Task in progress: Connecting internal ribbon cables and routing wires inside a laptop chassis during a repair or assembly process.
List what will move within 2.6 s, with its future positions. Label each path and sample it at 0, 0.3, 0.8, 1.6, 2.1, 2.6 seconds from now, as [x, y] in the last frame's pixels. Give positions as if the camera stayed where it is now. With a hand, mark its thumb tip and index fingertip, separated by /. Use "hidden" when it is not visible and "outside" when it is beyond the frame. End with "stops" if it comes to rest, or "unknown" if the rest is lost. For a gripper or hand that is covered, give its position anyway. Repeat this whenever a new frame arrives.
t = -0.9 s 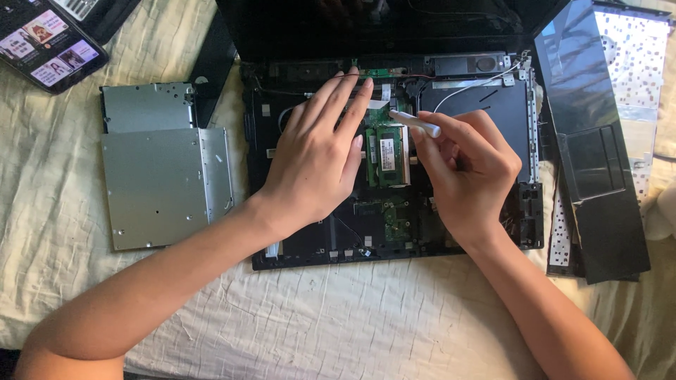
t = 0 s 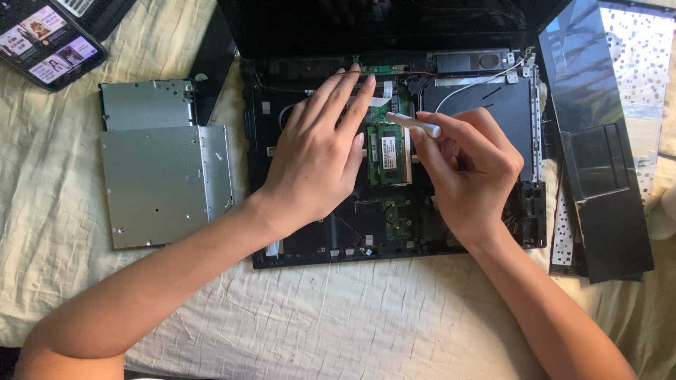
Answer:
white-handled precision tool: [415, 123] [415, 124] [411, 123] [407, 128] [406, 129] [465, 97]
right hand: [416, 125]/[422, 115] [417, 127]/[422, 117] [415, 127]/[421, 114] [413, 131]/[416, 118] [411, 130]/[415, 118] [478, 93]/[478, 90]

